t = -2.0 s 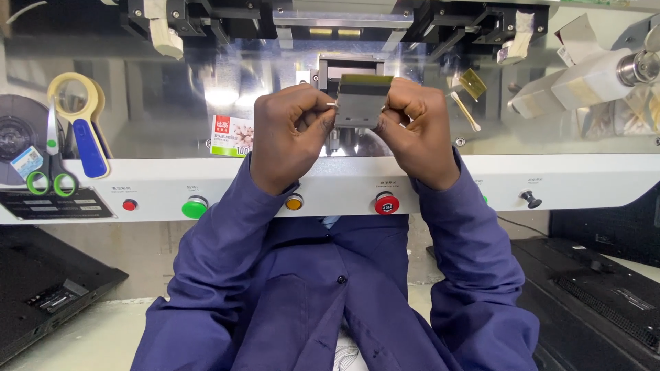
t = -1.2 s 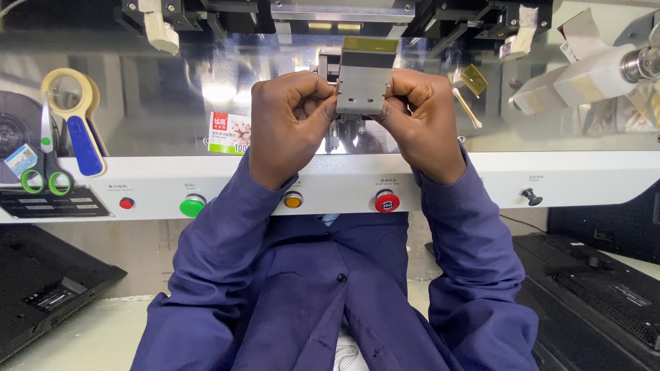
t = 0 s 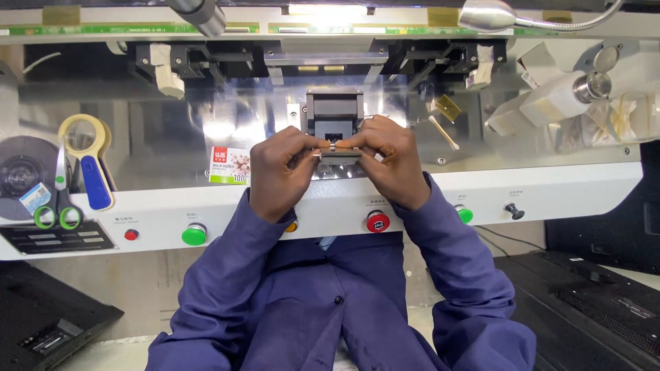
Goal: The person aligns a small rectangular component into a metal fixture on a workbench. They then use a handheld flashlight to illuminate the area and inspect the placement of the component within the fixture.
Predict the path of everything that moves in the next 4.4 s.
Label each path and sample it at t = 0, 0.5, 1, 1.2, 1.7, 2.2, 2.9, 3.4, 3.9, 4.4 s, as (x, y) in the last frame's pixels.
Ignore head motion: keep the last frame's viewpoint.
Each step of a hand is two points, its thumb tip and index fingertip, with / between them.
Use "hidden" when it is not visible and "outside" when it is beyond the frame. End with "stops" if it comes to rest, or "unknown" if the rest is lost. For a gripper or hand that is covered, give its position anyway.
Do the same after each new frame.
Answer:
cotton swab: (443, 132) (443, 132) (447, 131) (503, 116) (614, 101) (611, 98) (350, 25) (318, 8) (314, 5) (349, 4)
left hand: (318, 148)/(326, 144) (320, 150)/(330, 145) (297, 188)/(298, 166) (292, 271)/(302, 256) (264, 271)/(271, 265) stops
right hand: (340, 147)/(342, 150) (350, 149)/(344, 142) (453, 137)/(457, 135) (514, 127)/(513, 125) (618, 112)/(613, 93) (618, 108)/(609, 92) (348, 29)/(335, 20) (329, 14)/(318, 8) (332, 10)/(316, 7) (369, 3)/(345, 3)

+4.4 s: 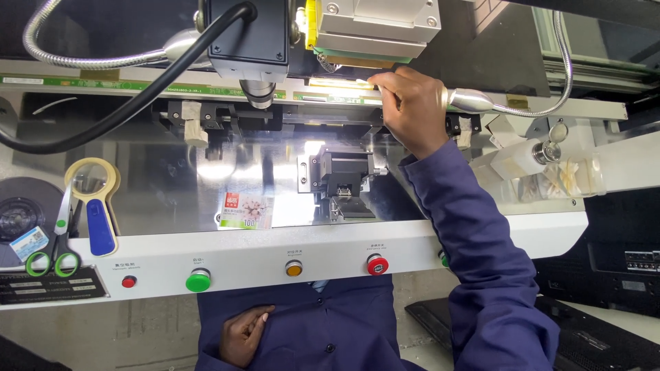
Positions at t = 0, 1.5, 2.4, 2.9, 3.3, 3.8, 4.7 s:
cotton swab: (370, 85) (357, 83) (332, 81) (353, 83) (370, 84) (360, 85) (350, 83)
right hand: (387, 85)/(368, 84) (376, 90)/(359, 85) (350, 88)/(334, 83) (368, 89)/(353, 83) (386, 95)/(369, 87) (376, 87)/(359, 84) (362, 87)/(349, 82)

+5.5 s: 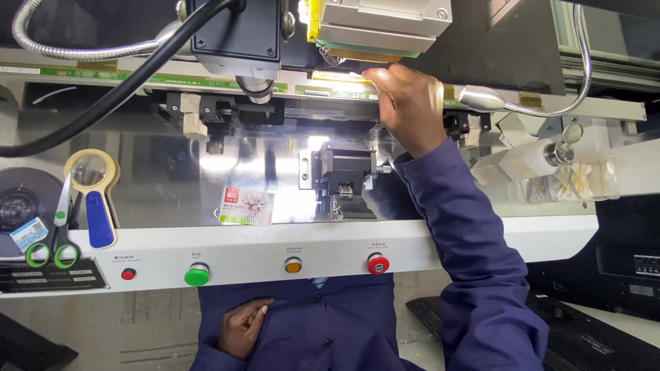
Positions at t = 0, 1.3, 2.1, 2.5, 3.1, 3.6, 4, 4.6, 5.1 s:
cotton swab: (364, 79) (374, 78) (345, 77) (468, 143) (581, 160) (575, 159) (567, 163) (356, 86) (350, 77)
right hand: (382, 83)/(364, 78) (403, 81)/(379, 78) (362, 80)/(347, 76) (484, 155)/(474, 141) (593, 173)/(584, 157) (587, 171)/(578, 155) (573, 174)/(563, 157) (371, 92)/(355, 86) (366, 83)/(349, 76)

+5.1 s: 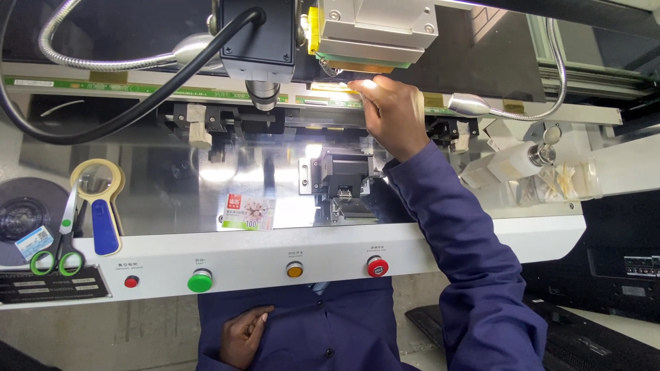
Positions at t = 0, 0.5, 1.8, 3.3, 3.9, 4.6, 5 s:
cotton swab: (350, 88) (357, 89) (370, 88) (341, 87) (374, 90) stops
right hand: (364, 94)/(349, 87) (375, 95)/(358, 89) (391, 92)/(373, 87) (360, 93)/(343, 86) (393, 96)/(374, 90) (391, 96)/(374, 89) (386, 95)/(371, 89)

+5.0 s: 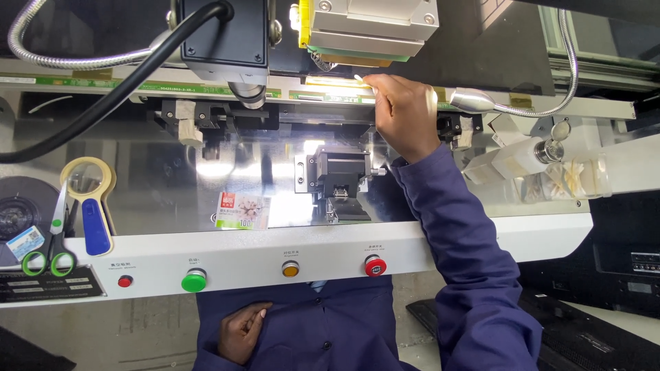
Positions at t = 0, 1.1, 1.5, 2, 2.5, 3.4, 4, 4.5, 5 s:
cotton swab: (365, 82) (367, 93) (573, 161) (568, 156) (566, 158) (361, 95) (333, 80) (354, 82) (369, 83)
right hand: (382, 89)/(366, 82) (388, 107)/(371, 96) (577, 171)/(570, 154) (577, 168)/(568, 151) (577, 170)/(569, 154) (373, 103)/(358, 96) (355, 89)/(336, 80) (373, 86)/(354, 82) (391, 89)/(370, 84)

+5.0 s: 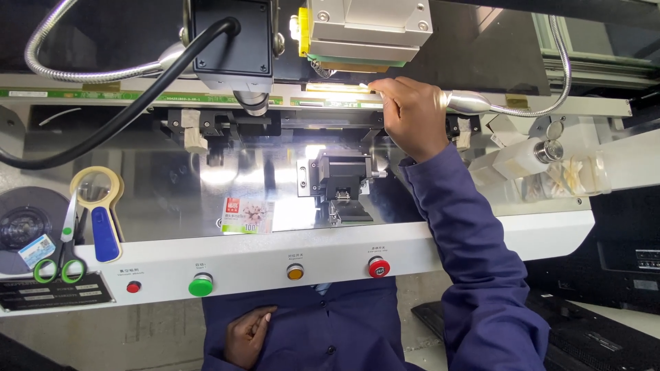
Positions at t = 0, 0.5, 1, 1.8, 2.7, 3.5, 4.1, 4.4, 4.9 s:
cotton swab: (369, 89) (346, 86) (342, 87) (349, 87) (361, 88) (347, 87) (359, 89) (368, 89) (345, 86)
right hand: (390, 94)/(370, 90) (366, 93)/(349, 86) (357, 95)/(343, 87) (370, 93)/(349, 88) (381, 93)/(362, 90) (365, 92)/(347, 88) (378, 96)/(361, 89) (386, 96)/(368, 89) (361, 95)/(347, 88)

